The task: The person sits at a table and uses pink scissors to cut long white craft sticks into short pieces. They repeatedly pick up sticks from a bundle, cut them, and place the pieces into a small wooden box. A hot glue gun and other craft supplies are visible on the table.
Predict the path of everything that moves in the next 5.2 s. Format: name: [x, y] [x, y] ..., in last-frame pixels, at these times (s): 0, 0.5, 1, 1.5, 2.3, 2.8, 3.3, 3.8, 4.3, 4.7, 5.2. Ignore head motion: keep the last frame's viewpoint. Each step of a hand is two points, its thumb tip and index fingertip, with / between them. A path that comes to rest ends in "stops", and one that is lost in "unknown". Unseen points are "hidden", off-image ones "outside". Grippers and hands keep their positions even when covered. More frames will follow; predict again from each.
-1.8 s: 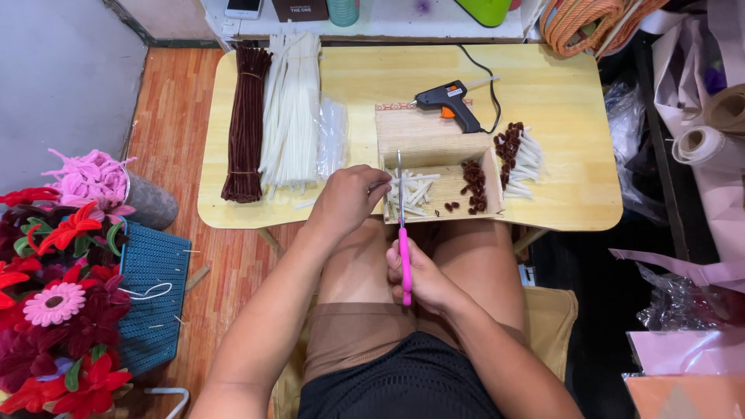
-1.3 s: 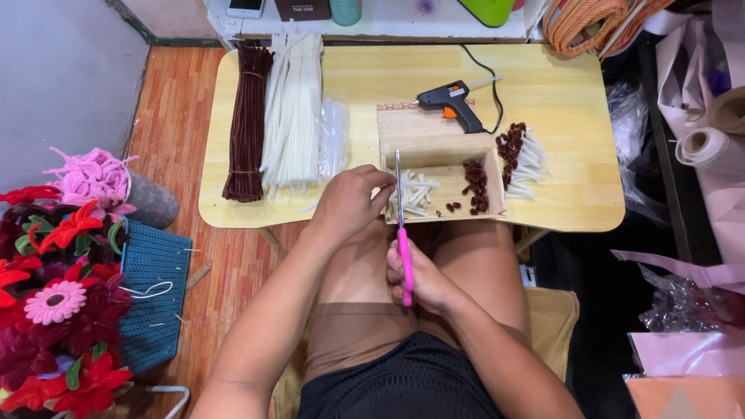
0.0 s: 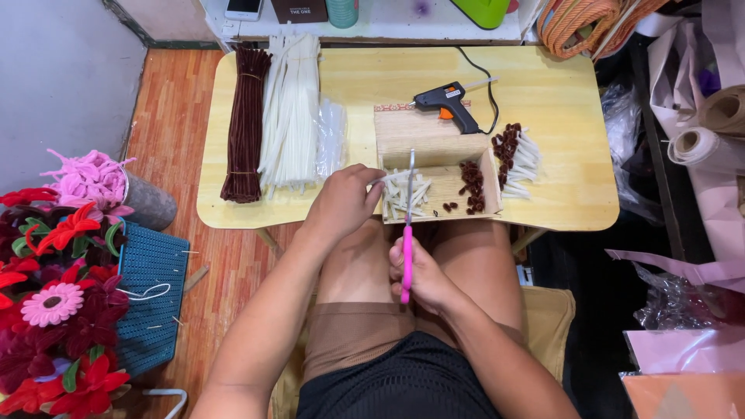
pink-handled scissors: [409, 230] [396, 235] [401, 233] [397, 236] [397, 237] [401, 235] [400, 235] [400, 237] [433, 221] [472, 213] [470, 214]
white pipe cleaner stick: [372, 185] [380, 188] [387, 187] [383, 185] [384, 193] [390, 194] [389, 199] [391, 195] [408, 170] hidden hidden
left hand: [380, 184]/[383, 177] [382, 191]/[383, 193] [388, 184]/[388, 190] [382, 191]/[388, 182] [382, 192]/[385, 200] [385, 190]/[390, 196] [386, 196]/[390, 205] [390, 195]/[393, 205] [407, 172]/[408, 172] [435, 190]/[438, 178] [422, 185]/[426, 181]
right hand: [390, 245]/[394, 254] [381, 251]/[386, 259] [385, 247]/[390, 258] [386, 255]/[389, 262] [384, 255]/[387, 262] [385, 250]/[390, 258] [385, 251]/[390, 261] [386, 252]/[390, 261] [426, 229]/[415, 241] [468, 220]/[448, 228] [465, 222]/[445, 227]

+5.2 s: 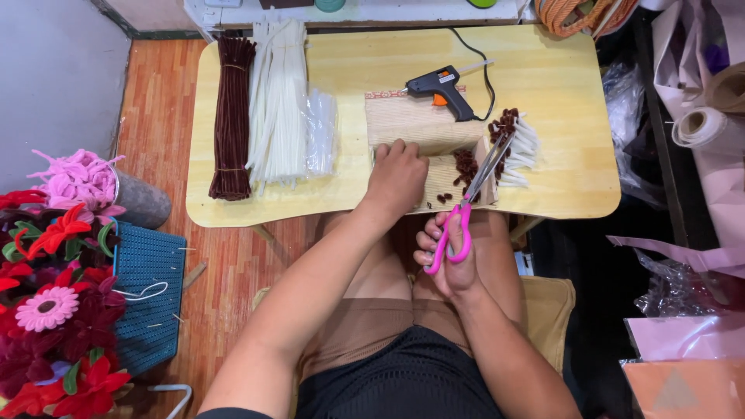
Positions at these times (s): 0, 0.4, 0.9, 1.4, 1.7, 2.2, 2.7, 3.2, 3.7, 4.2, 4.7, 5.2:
pink-handled scissors: [464, 206] [453, 212] [410, 228] [406, 228] [362, 223] [300, 169] [309, 199] [340, 233] [386, 230] [386, 237] [392, 230] [394, 230]
white pipe cleaner stick: hidden hidden hidden hidden hidden [258, 150] [243, 150] [307, 185] [293, 210] [302, 204] [327, 203] [328, 202]
left hand: [415, 177]/[418, 172] [362, 152]/[361, 149] [311, 174]/[319, 189] [268, 130]/[266, 122] [269, 132]/[265, 125] [261, 133]/[265, 138] [248, 201]/[249, 200] [255, 223]/[253, 211] [328, 195]/[332, 190] [356, 194]/[361, 189] [373, 192]/[378, 189] [369, 192]/[379, 187]
right hand: [459, 214]/[439, 220] [443, 223]/[428, 228] [390, 255]/[396, 246] [386, 258]/[391, 248] [347, 251]/[350, 250] [280, 181]/[291, 193] [295, 218]/[300, 220] [325, 259]/[335, 265] [371, 250]/[374, 258] [372, 260]/[376, 267] [382, 249]/[382, 258] [383, 249]/[382, 256]

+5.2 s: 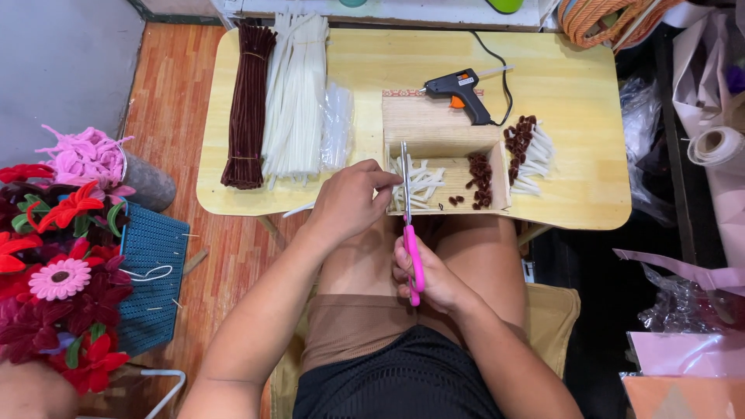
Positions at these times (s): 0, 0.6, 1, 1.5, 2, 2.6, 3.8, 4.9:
white pipe cleaner stick: [346, 196] [349, 195] [342, 191] [341, 186] [351, 184] [353, 190] [374, 181] [387, 181]
left hand: [388, 189]/[397, 184] [392, 186]/[403, 182] [388, 177]/[397, 169] [387, 175]/[391, 170] [394, 177]/[397, 173] [397, 182]/[400, 181] [390, 179]/[395, 174] [398, 181]/[401, 180]

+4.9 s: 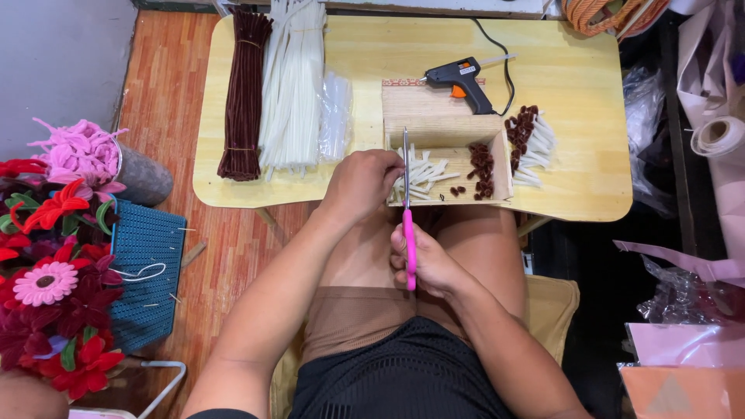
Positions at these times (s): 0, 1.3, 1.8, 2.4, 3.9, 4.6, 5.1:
pink-handled scissors: [407, 213] [421, 211] [422, 211] [408, 219] [419, 212] [481, 202] [476, 204]
white pipe cleaner stick: [387, 171] [378, 167] [381, 162] [399, 174] [412, 157] hidden hidden
left hand: [397, 171]/[401, 170] [387, 187]/[390, 154] [380, 163]/[387, 155] [394, 178]/[401, 175] [410, 159]/[413, 154] [437, 171]/[435, 171] [433, 175]/[431, 172]
right hand: [392, 228]/[395, 240] [402, 231]/[408, 238] [404, 228]/[409, 237] [392, 236]/[396, 245] [420, 224]/[406, 235] [480, 216]/[457, 217] [469, 216]/[452, 218]

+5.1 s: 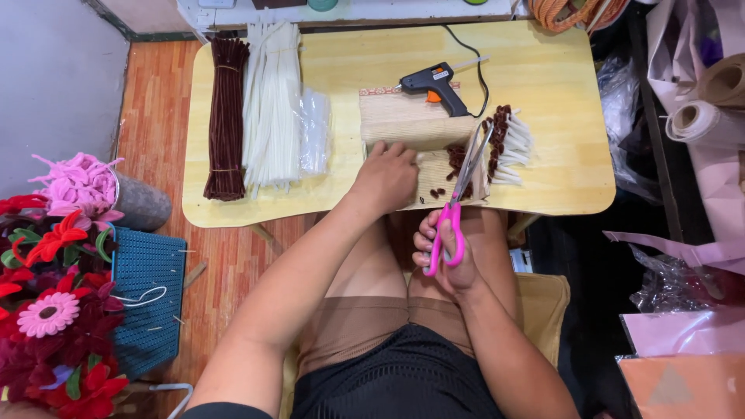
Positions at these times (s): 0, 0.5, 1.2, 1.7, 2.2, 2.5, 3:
pink-handled scissors: [453, 206] [445, 208] [287, 137] [284, 149] [351, 209] [368, 226] [390, 220]
white pipe cleaner stick: hidden hidden [257, 106] [228, 149] [303, 186] [346, 186] [328, 195]
left hand: [411, 181]/[409, 178] [354, 146]/[367, 139] [258, 144]/[259, 148] [237, 197]/[242, 195] [245, 227]/[254, 221] [315, 216]/[311, 184] [352, 187]/[362, 181]
right hand: [446, 219]/[431, 222] [433, 227]/[424, 225] [263, 154]/[282, 153] [264, 163]/[276, 167] [338, 233]/[338, 230] [349, 259]/[356, 245] [375, 250]/[376, 238]

